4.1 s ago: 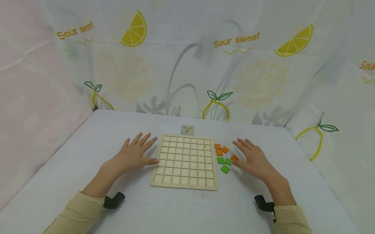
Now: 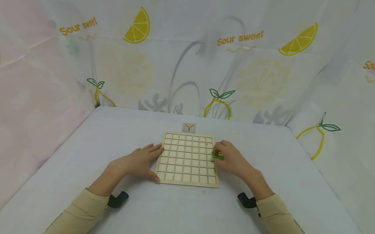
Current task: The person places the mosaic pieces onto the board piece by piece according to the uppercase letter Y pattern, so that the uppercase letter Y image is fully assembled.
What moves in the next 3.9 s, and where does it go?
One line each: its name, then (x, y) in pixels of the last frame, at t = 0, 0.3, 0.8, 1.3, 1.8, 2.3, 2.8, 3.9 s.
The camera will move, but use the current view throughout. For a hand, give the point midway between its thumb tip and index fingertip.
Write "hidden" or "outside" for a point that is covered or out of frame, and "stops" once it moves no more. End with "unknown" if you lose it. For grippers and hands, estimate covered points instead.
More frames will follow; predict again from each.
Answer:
green square mosaic tile: (214, 155) (211, 156) (203, 159) (195, 164) (190, 166) (188, 169) stops
right hand: (214, 158) (210, 158) (201, 162) (194, 165) (188, 168) (186, 172) stops

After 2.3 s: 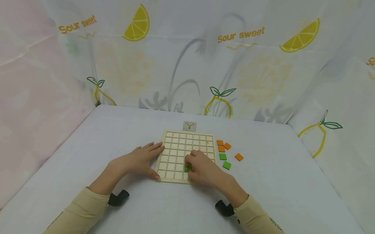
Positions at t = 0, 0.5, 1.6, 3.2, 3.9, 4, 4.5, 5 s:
right hand: (186, 170) (185, 171) (186, 170) (206, 161) (218, 158) stops

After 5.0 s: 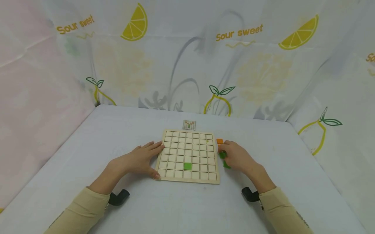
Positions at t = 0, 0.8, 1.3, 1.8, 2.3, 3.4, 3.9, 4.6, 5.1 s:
green square mosaic tile: (223, 155) (224, 154) (220, 153) (213, 152) (205, 152) (192, 157) (189, 158) stops
right hand: (220, 157) (221, 157) (217, 155) (211, 154) (202, 155) (189, 159) (186, 161) stops

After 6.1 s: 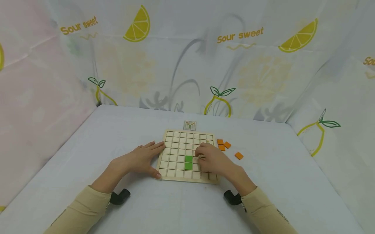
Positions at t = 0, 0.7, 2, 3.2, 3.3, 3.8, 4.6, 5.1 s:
green square mosaic tile: (227, 163) (227, 163) (227, 163) (228, 163) (228, 164) (228, 163) (224, 159) (218, 158)
right hand: (194, 160) (211, 157) (220, 164) (226, 165) (226, 166) (226, 166) (223, 162) (217, 160)

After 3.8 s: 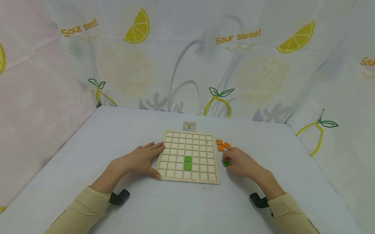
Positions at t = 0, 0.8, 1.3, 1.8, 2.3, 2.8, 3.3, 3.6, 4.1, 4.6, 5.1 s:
green square mosaic tile: (227, 163) (223, 159) (217, 158) (210, 155) (203, 154) (194, 153) (189, 153) stops
right hand: (225, 166) (222, 162) (216, 160) (210, 158) (202, 156) (193, 154) (188, 155) stops

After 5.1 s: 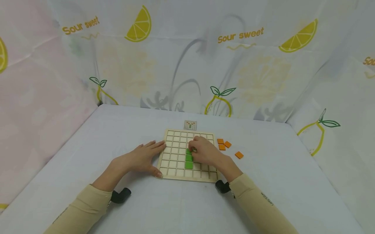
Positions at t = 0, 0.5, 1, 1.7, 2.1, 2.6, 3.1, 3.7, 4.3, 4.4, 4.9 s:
orange square mosaic tile: (222, 147) (222, 147) (222, 147) (222, 147) (222, 147) (223, 148) (223, 149) (223, 149) (220, 149) (219, 149) (214, 147)
right hand: (188, 153) (193, 153) (200, 152) (212, 149) (217, 148) (220, 148) (221, 150) (221, 151) (219, 150) (218, 150) (213, 149)

